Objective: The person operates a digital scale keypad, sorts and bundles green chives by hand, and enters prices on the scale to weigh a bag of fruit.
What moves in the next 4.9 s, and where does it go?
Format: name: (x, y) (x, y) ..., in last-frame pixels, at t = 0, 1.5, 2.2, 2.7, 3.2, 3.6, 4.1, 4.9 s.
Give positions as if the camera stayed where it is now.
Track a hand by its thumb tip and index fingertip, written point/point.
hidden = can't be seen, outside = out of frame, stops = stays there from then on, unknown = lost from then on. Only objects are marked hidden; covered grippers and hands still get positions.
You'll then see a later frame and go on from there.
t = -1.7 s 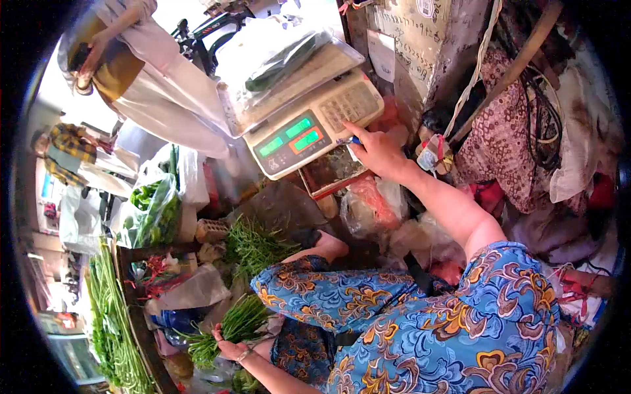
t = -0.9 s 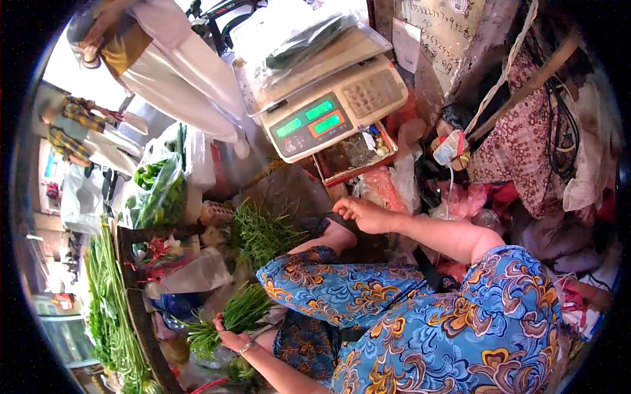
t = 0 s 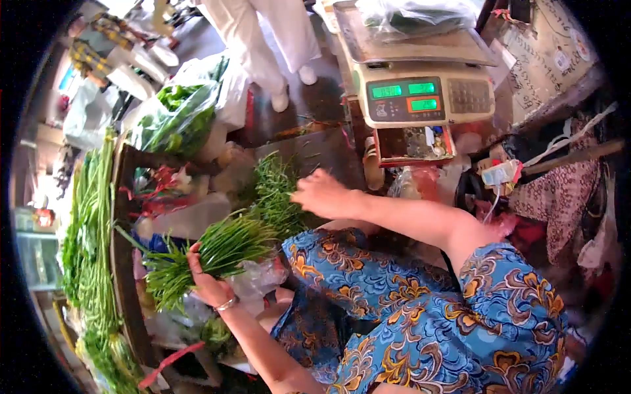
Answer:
bunch of green chives: (212, 256) (224, 275) (217, 273) (217, 269) (220, 263) (218, 268) (222, 256) (234, 220)
left hand: (191, 254)/(196, 244) (196, 281)/(202, 275) (188, 288)/(192, 279) (187, 287)/(194, 285) (194, 279)/(202, 278) (188, 289)/(194, 287) (191, 288)/(198, 282) (301, 222)/(339, 241)
right hand: (303, 206)/(304, 203) (260, 205)/(262, 208) (268, 214)/(268, 212) (256, 242)/(248, 231) (258, 236)/(259, 237) (266, 222)/(265, 223) (259, 245)/(254, 246) (282, 215)/(278, 213)

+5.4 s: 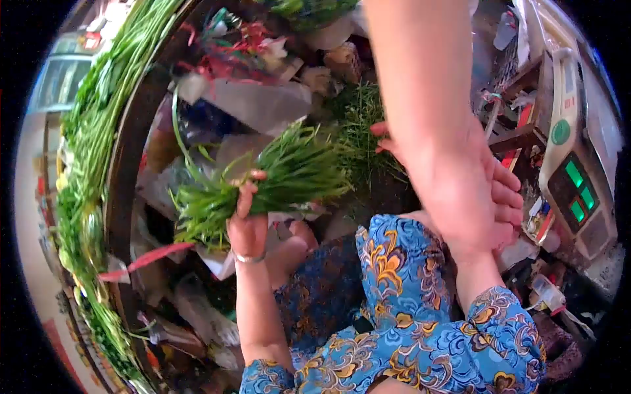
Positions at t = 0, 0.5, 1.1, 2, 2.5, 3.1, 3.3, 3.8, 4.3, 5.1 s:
bunch of green chives: (268, 183) (259, 194) (247, 184) (253, 178) (258, 177) (244, 195) (275, 169) (266, 184) (270, 181) (265, 182)
left hand: (242, 189)/(250, 184) (218, 204)/(230, 206) (205, 200)/(218, 200) (205, 196)/(217, 199) (211, 189)/(223, 194) (214, 190)/(224, 195) (225, 187)/(233, 185) (216, 195)/(225, 200) (224, 189)/(230, 200) (228, 195)/(230, 204)
right hand: (385, 133)/(384, 121) (347, 162)/(342, 155) (314, 162)/(312, 157) (357, 126)/(357, 120) (333, 142)/(335, 142) (312, 156)/(312, 142) (317, 147)/(316, 139) (354, 131)/(352, 124) (317, 151)/(310, 147) (318, 137)/(315, 140)

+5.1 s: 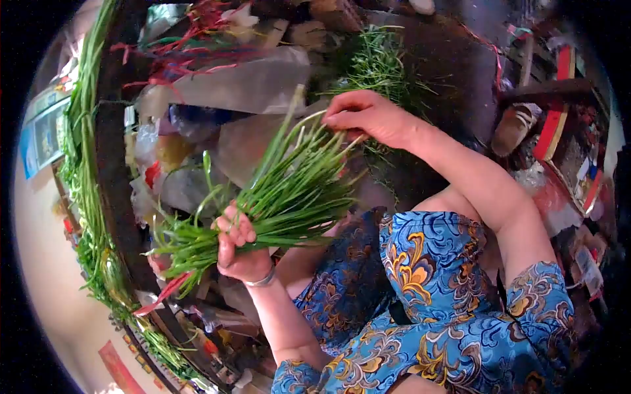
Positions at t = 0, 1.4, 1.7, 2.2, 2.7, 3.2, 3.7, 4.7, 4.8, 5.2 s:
bunch of green chives: (268, 202) (262, 196) (261, 195) (263, 178) (270, 189) (285, 185) (280, 184) stops
left hand: (223, 236)/(231, 242) (203, 209)/(220, 211) (211, 197)/(226, 193) (204, 196)/(214, 178) (217, 189)/(234, 191) (229, 183)/(245, 176) (227, 183)/(240, 181) (217, 190)/(229, 186) (220, 188)/(232, 184) (223, 185)/(236, 181)
right hand: (330, 122)/(327, 124) (323, 151)/(313, 143) (340, 119)/(343, 125) (333, 150)/(313, 127) (344, 114)/(344, 115) (331, 149)/(312, 133) (354, 143)/(336, 136) (360, 91)/(355, 88) (342, 116)/(336, 103) (329, 147)/(327, 138)

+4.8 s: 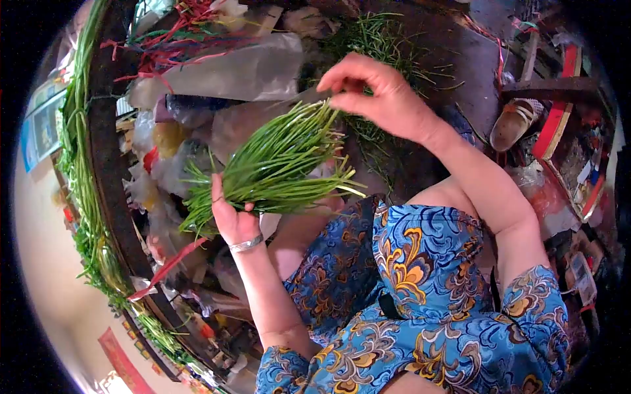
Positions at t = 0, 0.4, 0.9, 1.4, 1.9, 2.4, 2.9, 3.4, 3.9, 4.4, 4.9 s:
bunch of green chives: (268, 172) (269, 175) (259, 170) (244, 176) (263, 183) (254, 192) (227, 227) (203, 220) (207, 230) (297, 260) (308, 249)
left hand: (213, 175)/(225, 171) (217, 172)/(230, 168) (210, 175)/(224, 168) (195, 185)/(208, 181) (237, 172)/(248, 169) (221, 193)/(232, 189) (197, 222)/(208, 210) (181, 213)/(196, 197) (199, 228)/(216, 208) (336, 279)/(339, 281) (350, 276)/(373, 281)
right hand: (335, 104)/(330, 91) (323, 135)/(321, 127) (337, 137)/(337, 129) (379, 55)/(379, 60) (322, 134)/(317, 133) (336, 133)/(334, 122) (355, 138)/(358, 126) (385, 123)/(390, 89) (243, 257)/(254, 243) (249, 232)/(242, 212) (270, 239)/(273, 234)

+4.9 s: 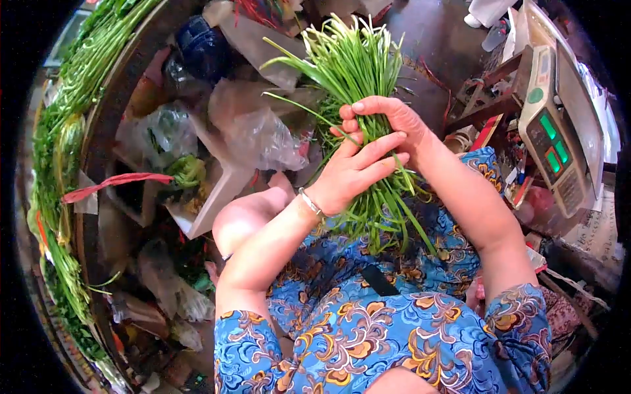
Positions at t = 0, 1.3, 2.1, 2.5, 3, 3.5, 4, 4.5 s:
bunch of green chives: (367, 128) (418, 64) (418, 64) (375, 69) (357, 61) (400, 53) (345, 70) (341, 83)
left hand: (376, 175)/(404, 160) (325, 164)/(321, 157) (356, 73)/(350, 73) (341, 69)/(338, 72) (340, 63)/(336, 65) (323, 98)/(320, 59) (355, 86)/(359, 54) (371, 89)/(375, 69)
right hand: (357, 103)/(344, 114) (408, 65)/(401, 64) (405, 56)/(411, 43) (356, 79)/(364, 51) (350, 84)/(353, 54) (387, 59)/(380, 42) (343, 109)/(334, 79) (334, 135)/(330, 115)

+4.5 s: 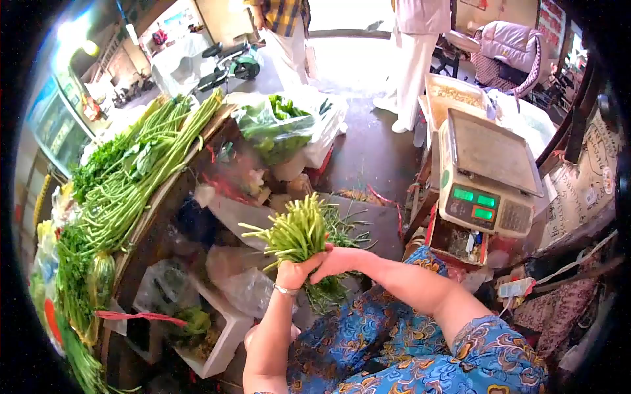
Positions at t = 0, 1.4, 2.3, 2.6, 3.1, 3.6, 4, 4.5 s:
bunch of green chives: (309, 251) (283, 247) (293, 246) (290, 246) (280, 246) (282, 247) (291, 248) (296, 253)
left hand: (323, 252)/(324, 238) (297, 240)/(289, 233) (305, 243)/(295, 234) (303, 240)/(293, 231) (292, 243)/(286, 237) (292, 246)/(289, 235) (302, 249)/(298, 230) (305, 250)/(301, 239)
right hand: (314, 282)/(310, 270) (314, 230)/(308, 223) (323, 233)/(312, 221) (317, 239)/(308, 226) (313, 239)/(306, 230) (301, 224)/(300, 219) (297, 230)/(296, 226) (303, 223)/(303, 225)

